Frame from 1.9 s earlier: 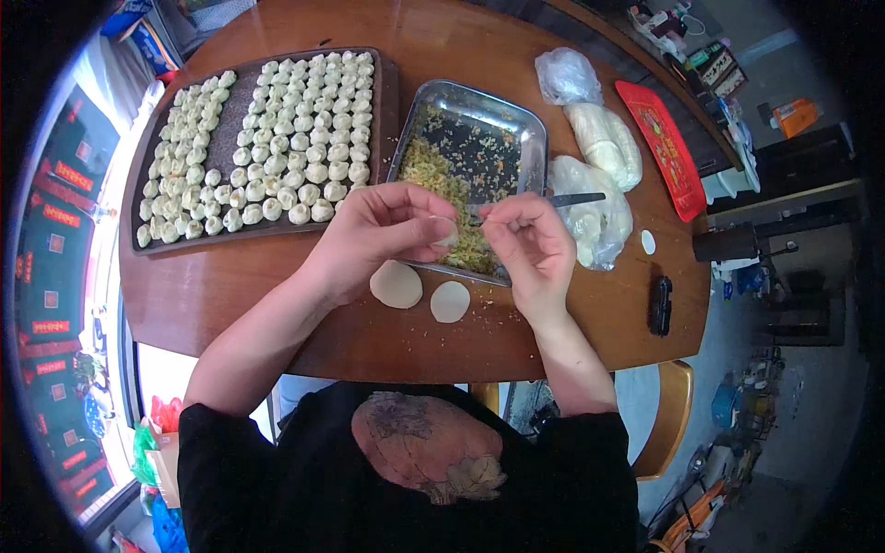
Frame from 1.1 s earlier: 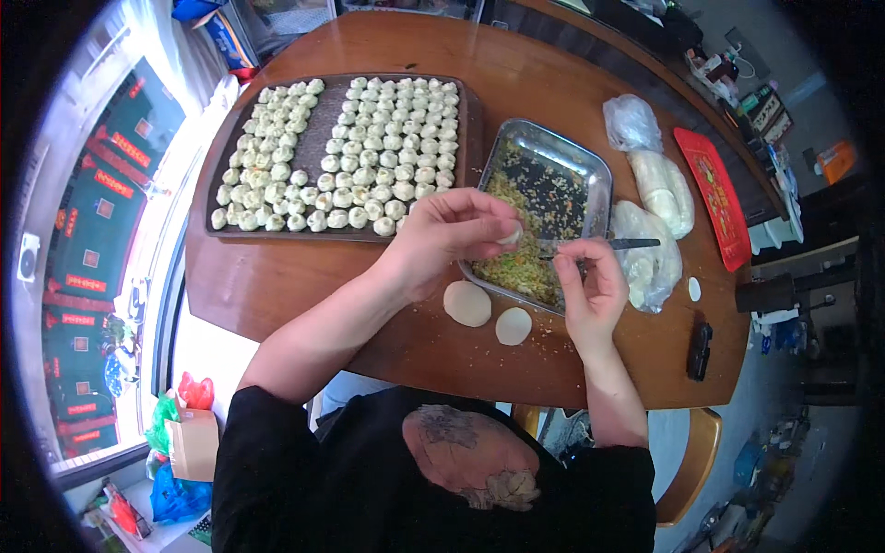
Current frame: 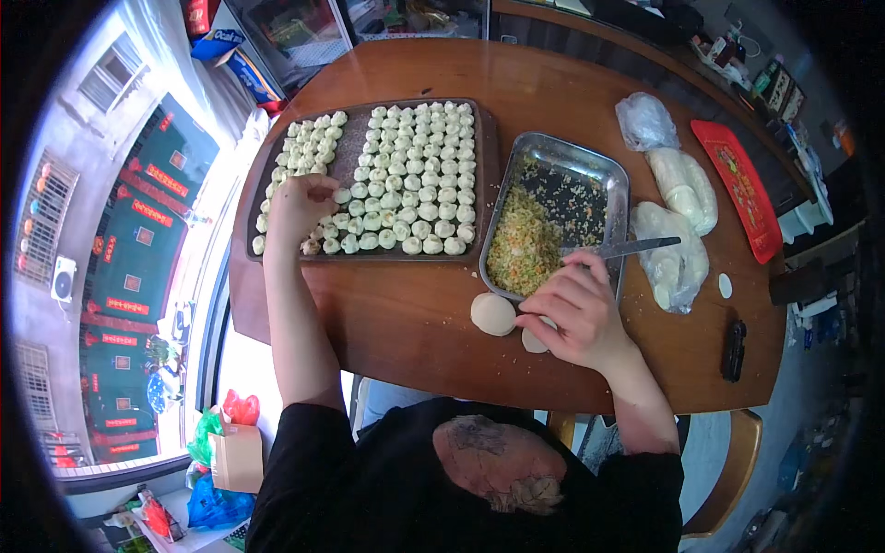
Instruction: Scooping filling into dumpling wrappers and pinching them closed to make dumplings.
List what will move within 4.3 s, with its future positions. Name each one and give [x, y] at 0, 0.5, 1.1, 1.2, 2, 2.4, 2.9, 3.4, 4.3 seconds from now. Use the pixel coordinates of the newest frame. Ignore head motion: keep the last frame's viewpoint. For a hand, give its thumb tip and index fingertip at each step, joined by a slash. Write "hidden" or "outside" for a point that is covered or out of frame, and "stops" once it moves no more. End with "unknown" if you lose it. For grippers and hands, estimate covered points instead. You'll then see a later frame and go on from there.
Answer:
round dumpling wrapper: [534, 339] [534, 336] [535, 333] [535, 333] [529, 335] [558, 286] [545, 273] [539, 273] [531, 286]
left hand: [334, 205]/[334, 189] [340, 203]/[334, 193] [334, 184]/[322, 193] [334, 184]/[322, 193] [316, 151]/[292, 127] [547, 303]/[556, 242] [529, 285]/[532, 272] [524, 269]/[529, 268] [520, 275]/[530, 270]
right hand: [529, 316]/[536, 308] [519, 335]/[522, 325] [544, 348]/[555, 346] [545, 349]/[555, 347] [553, 337]/[563, 337] [580, 286]/[581, 280] [561, 270]/[569, 263] [556, 274]/[557, 265] [547, 289]/[556, 267]

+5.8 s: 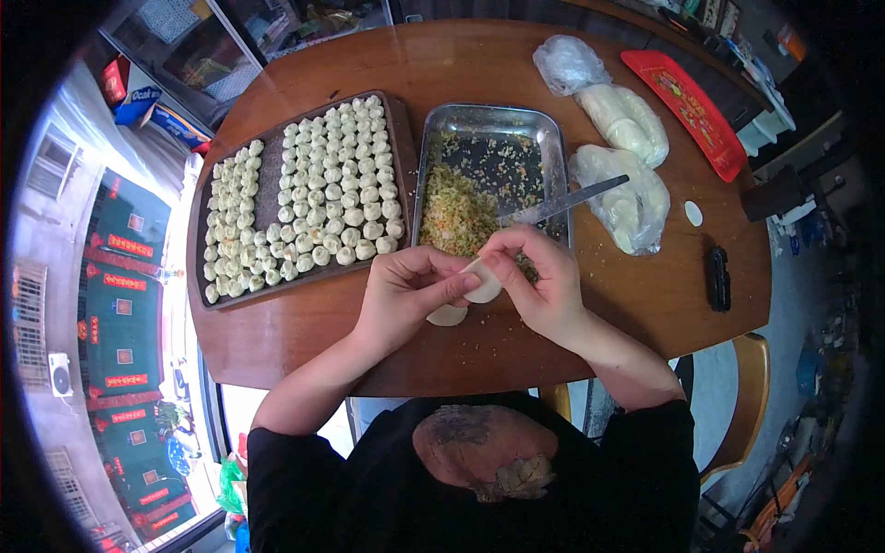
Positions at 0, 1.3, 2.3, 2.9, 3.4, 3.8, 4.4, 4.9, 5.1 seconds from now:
round dumpling wrapper: [480, 281] [478, 276] [452, 256] [458, 269] [464, 279] [451, 259] [441, 242] stops
left hand: [469, 282]/[469, 274] [475, 295]/[474, 264] [449, 258]/[448, 250] [458, 267]/[448, 256] [465, 276]/[461, 267] [439, 246]/[444, 252] [417, 234]/[434, 230] stops
right hand: [489, 258]/[490, 250] [487, 255]/[486, 249] [471, 275]/[477, 231] [478, 271]/[478, 236] [483, 266]/[482, 235] [564, 181]/[582, 157] [594, 158]/[587, 161] [585, 170]/[576, 172] [595, 165]/[581, 171]

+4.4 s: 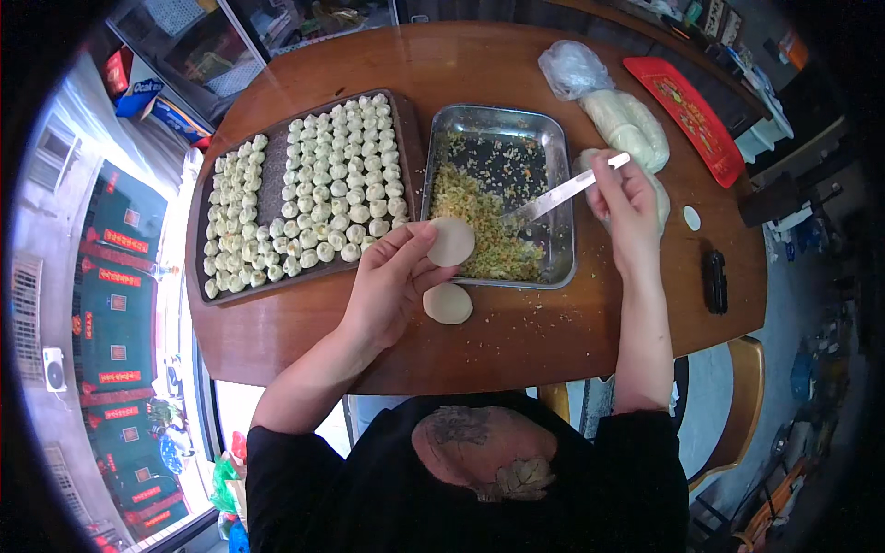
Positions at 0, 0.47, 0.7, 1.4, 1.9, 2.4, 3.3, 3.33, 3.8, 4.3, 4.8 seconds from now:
round dumpling wrapper: [448, 241] [443, 237] [444, 237] [455, 241] [452, 239] [450, 237] [451, 236] [451, 236] [438, 226] [415, 213] [424, 218]
metal filling spatula: [566, 191] [567, 191] [568, 193] [564, 204] [544, 258] [546, 264] [566, 194] [567, 194] [561, 193] stops
left hand: [425, 231]/[441, 228] [425, 232]/[442, 227] [429, 234]/[445, 225] [441, 248]/[455, 231] [434, 245]/[450, 226] [433, 244]/[449, 225] [425, 251]/[446, 223] [425, 250]/[446, 223] [411, 228]/[431, 214] [389, 219]/[408, 206] [401, 222]/[418, 209]
right hand: [599, 162]/[591, 164] [590, 173]/[581, 175] [600, 169]/[587, 174] [615, 192]/[601, 186] [565, 273]/[566, 266] [577, 285]/[575, 281] [593, 169]/[581, 176] [592, 168]/[580, 176] [589, 167]/[577, 175] [602, 192]/[589, 187] [583, 176]/[570, 178]

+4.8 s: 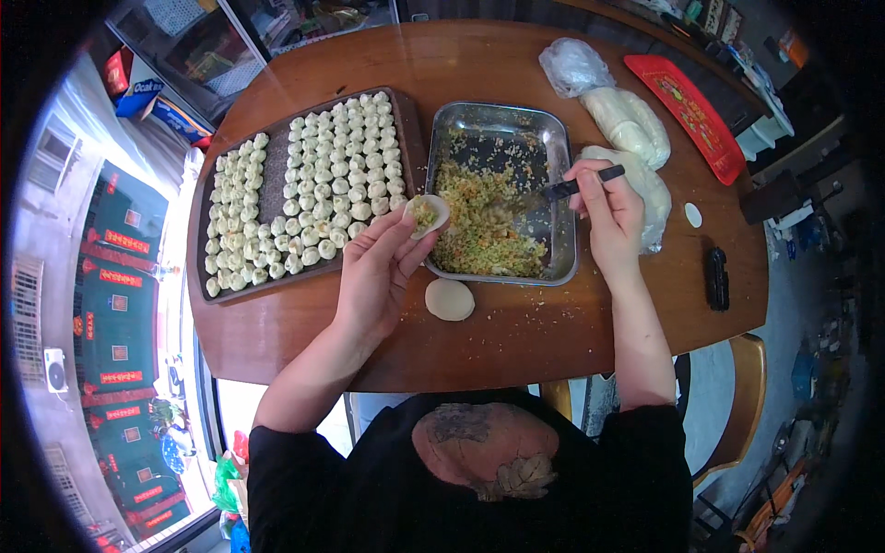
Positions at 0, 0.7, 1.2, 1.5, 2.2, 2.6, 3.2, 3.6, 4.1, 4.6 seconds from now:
metal filling spatula: [561, 189] [567, 207] [529, 243] [575, 228] [525, 246] [553, 212] [558, 223] [576, 191] [577, 174] [567, 182]
right hand: [585, 173]/[572, 175] [609, 204]/[593, 203] [545, 245]/[544, 241] [594, 230]/[593, 227] [536, 269]/[539, 255] [563, 209]/[564, 209] [569, 210]/[566, 206] [614, 161]/[601, 163] [639, 146]/[613, 155] [612, 171]/[609, 163]

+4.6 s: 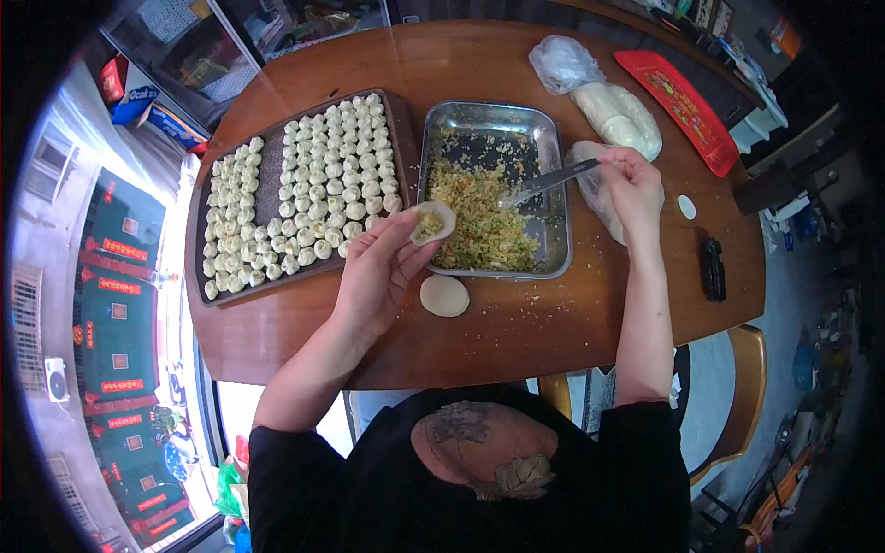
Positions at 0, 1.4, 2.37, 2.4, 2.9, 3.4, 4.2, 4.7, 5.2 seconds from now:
round dumpling wrapper: [431, 223] [458, 250] [462, 242] [461, 242] [457, 241] [461, 244] [460, 246] stops
left hand: [404, 216]/[422, 210] [441, 244]/[460, 236] [438, 239]/[457, 227] [438, 239]/[457, 228] [442, 243]/[455, 229] [449, 244]/[462, 230] [455, 245]/[466, 235] [457, 247]/[464, 235] [456, 252]/[458, 240]
right hand: [603, 165]/[600, 158] [481, 263]/[471, 243] [499, 233]/[496, 225] [497, 235]/[494, 228] [498, 236]/[493, 228] [487, 240]/[494, 234] [485, 248]/[482, 239] [487, 246]/[483, 238] [483, 246]/[483, 230]

